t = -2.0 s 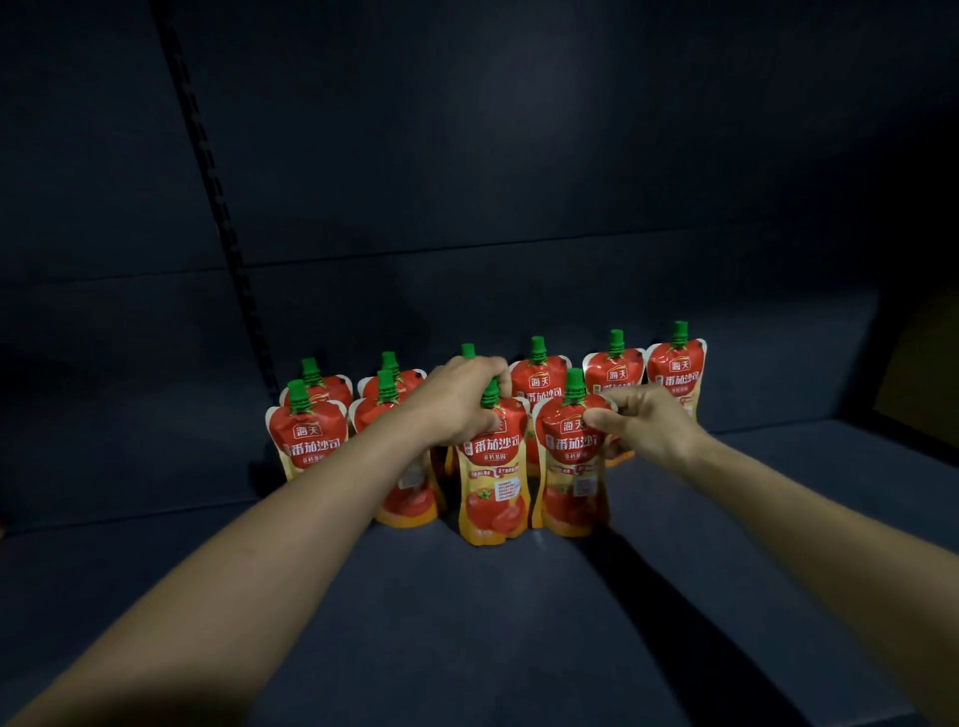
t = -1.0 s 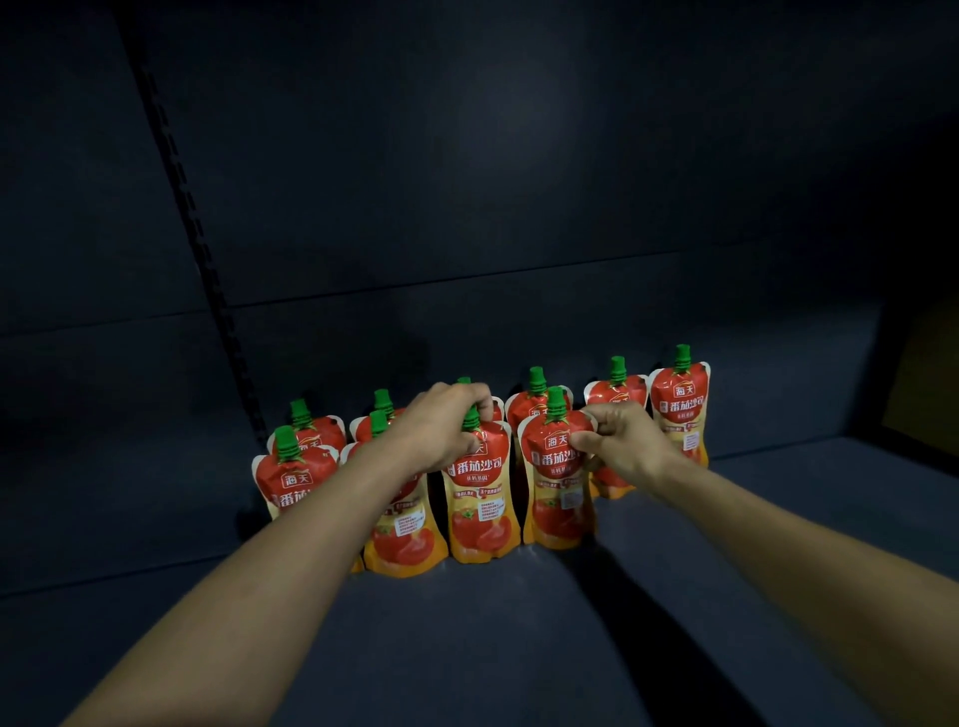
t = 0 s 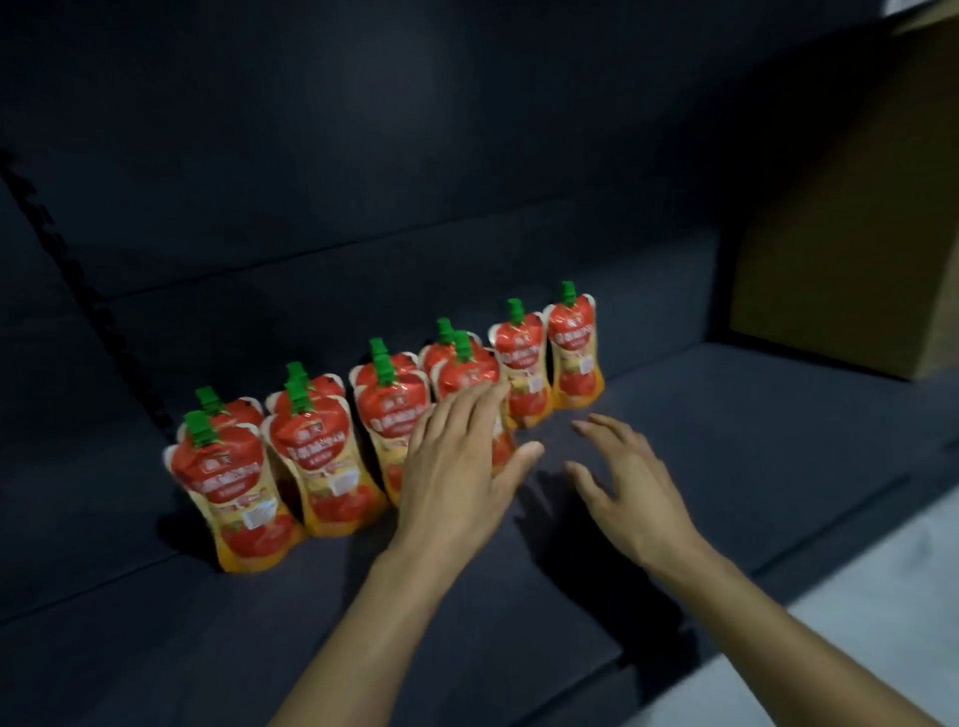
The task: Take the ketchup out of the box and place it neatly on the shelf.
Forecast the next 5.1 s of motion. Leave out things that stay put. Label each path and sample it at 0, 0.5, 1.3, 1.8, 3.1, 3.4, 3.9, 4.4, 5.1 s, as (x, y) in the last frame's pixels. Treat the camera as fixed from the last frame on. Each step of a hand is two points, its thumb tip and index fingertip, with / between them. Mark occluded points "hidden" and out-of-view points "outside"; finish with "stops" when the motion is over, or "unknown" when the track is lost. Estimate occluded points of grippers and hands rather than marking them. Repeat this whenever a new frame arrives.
red ketchup pouch with green cap: hidden hidden hidden hidden hidden hidden outside (670, 488) (592, 433)
red ketchup pouch with green cap: hidden hidden hidden hidden hidden hidden hidden (845, 485) (693, 411)
left hand: (540, 438)/(506, 378) outside unknown
right hand: (569, 463)/(573, 417) outside unknown

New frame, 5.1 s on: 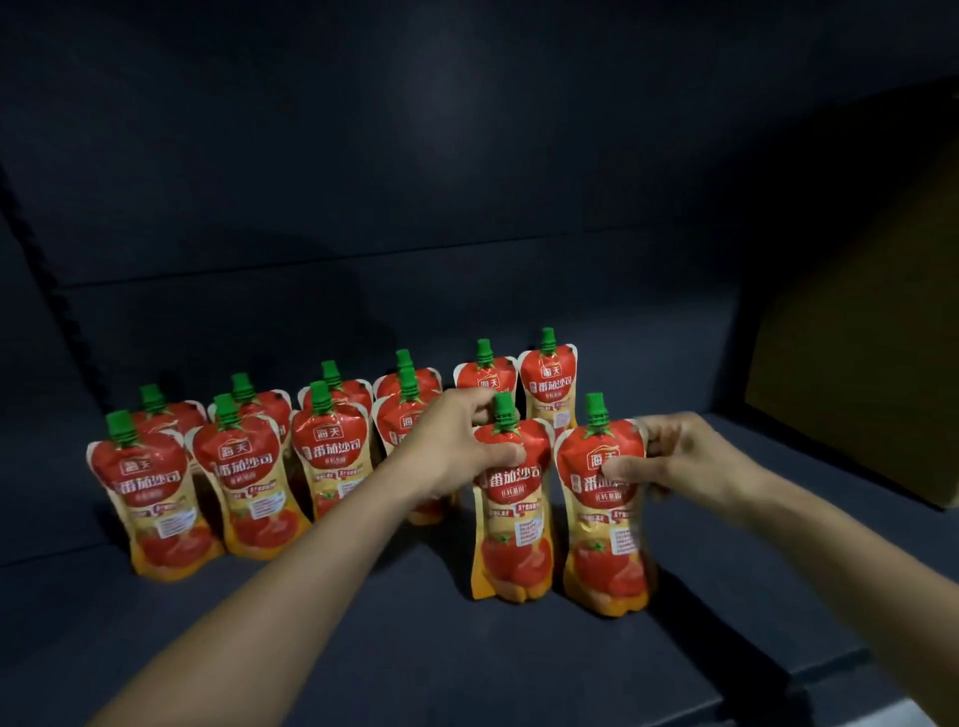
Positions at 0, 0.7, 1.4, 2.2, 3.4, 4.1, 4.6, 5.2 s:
red ketchup pouch with green cap: (512, 507) (502, 440) stops
red ketchup pouch with green cap: (604, 514) (567, 426) stops
left hand: (529, 455)/(519, 410) (505, 399)/(511, 374) (505, 393)/(508, 364) (645, 540)/(619, 466) unknown
right hand: (603, 470)/(596, 455) (575, 386)/(579, 394) (573, 397)/(574, 383) (671, 537)/(690, 481) unknown

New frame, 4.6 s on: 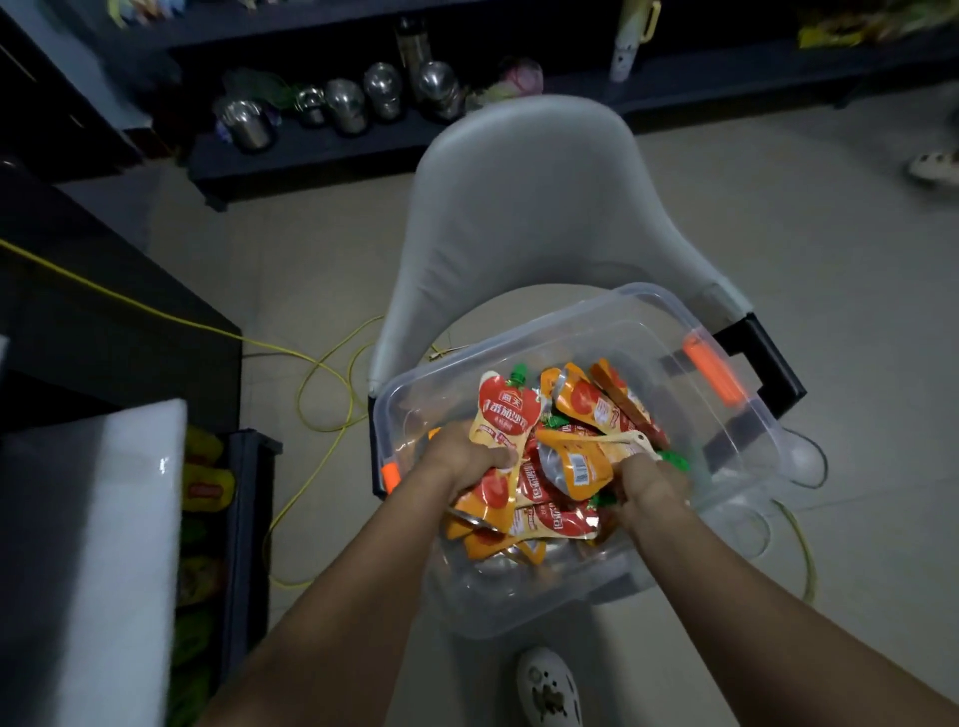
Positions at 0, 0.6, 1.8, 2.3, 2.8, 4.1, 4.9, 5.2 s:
red ketchup pouch with green cap: (498, 453) (326, 632) hidden hidden hidden hidden hidden hidden
red ketchup pouch with green cap: (592, 460) (469, 625) hidden hidden hidden hidden hidden hidden
left hand: (520, 459)/(504, 449) outside/(316, 693) unknown
right hand: (612, 464)/(635, 463) (511, 676)/(503, 562) unknown

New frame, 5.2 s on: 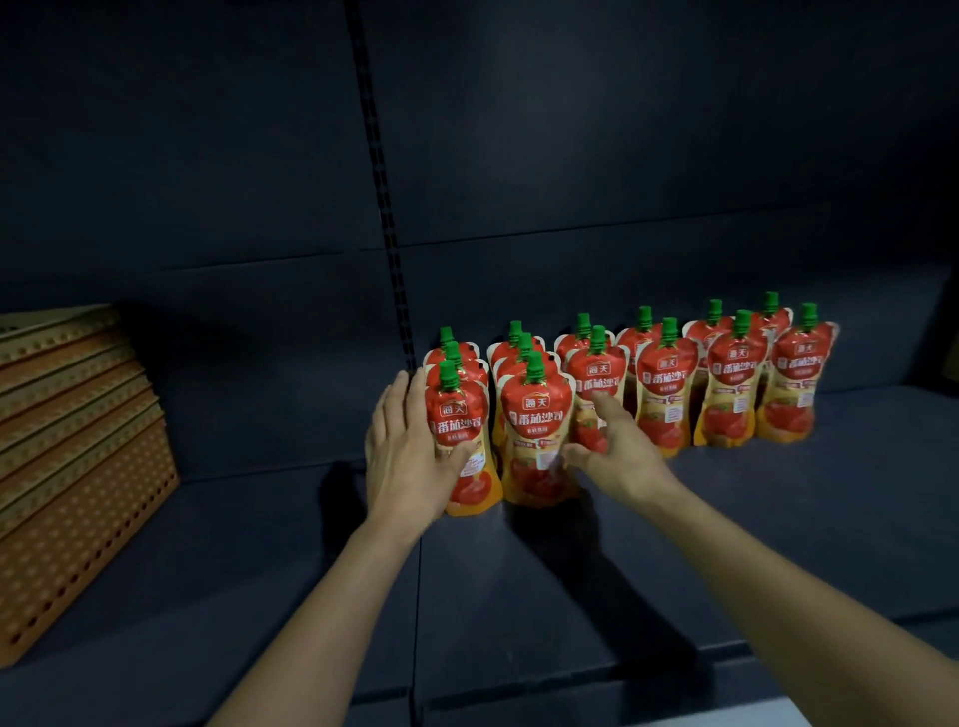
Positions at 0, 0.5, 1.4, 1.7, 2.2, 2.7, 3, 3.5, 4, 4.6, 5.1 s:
red ketchup pouch with green cap: hidden hidden hidden hidden hidden hidden hidden hidden hidden (885, 564) (707, 472)
red ketchup pouch with green cap: hidden hidden hidden hidden hidden hidden hidden hidden hidden outside (815, 475)
left hand: (471, 439)/(413, 366) (800, 689)/(739, 587) unknown
right hand: (562, 446)/(588, 390) (865, 712)/(855, 635) unknown

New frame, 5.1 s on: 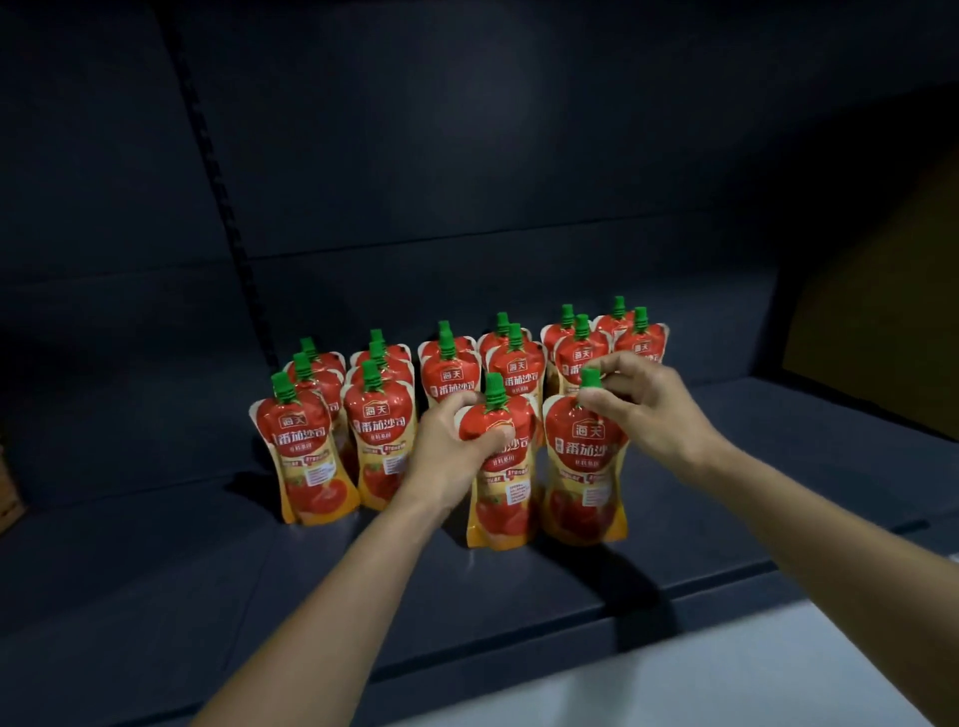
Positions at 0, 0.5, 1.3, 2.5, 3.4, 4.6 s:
red ketchup pouch with green cap: (501, 469) (484, 446) (465, 434) (458, 426) stops
red ketchup pouch with green cap: (584, 466) (564, 440) (537, 420) (537, 407) stops
left hand: (514, 429)/(498, 399) (488, 407)/(484, 375) (467, 390)/(472, 364) outside unknown
right hand: (578, 393)/(579, 373) (554, 393)/(557, 388) (530, 373)/(520, 364) outside unknown

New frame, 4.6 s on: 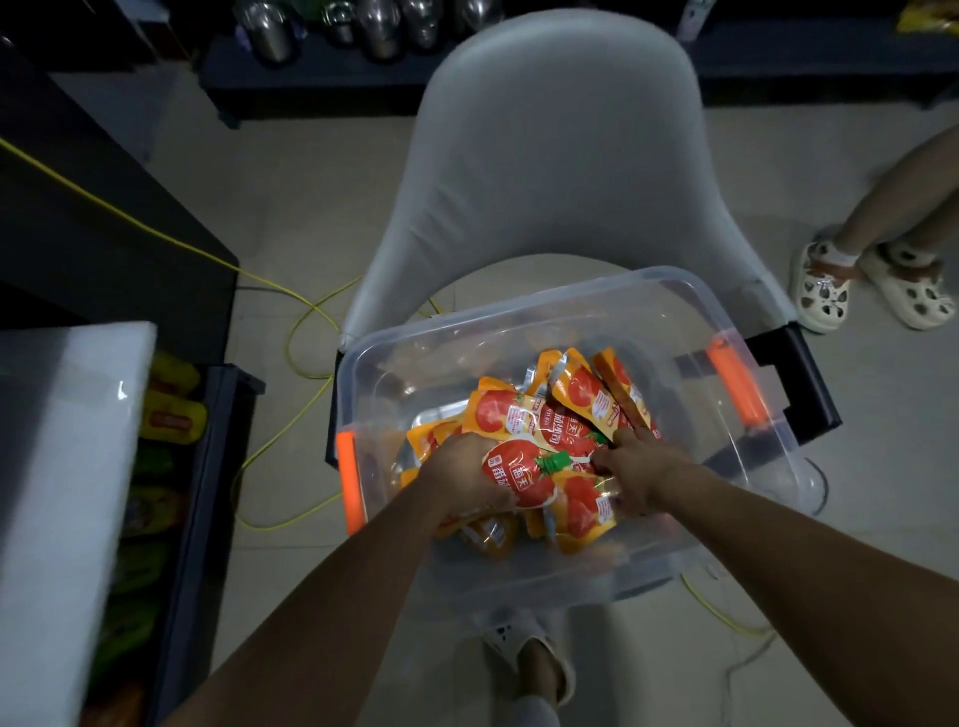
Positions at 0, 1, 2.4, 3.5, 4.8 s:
red ketchup pouch with green cap: (491, 480) (228, 693) hidden hidden hidden
red ketchup pouch with green cap: (599, 498) (520, 569) hidden hidden hidden
left hand: (526, 501)/(512, 455) (237, 635)/(231, 615) unknown
right hand: (604, 501)/(591, 461) (551, 676)/(536, 603) unknown

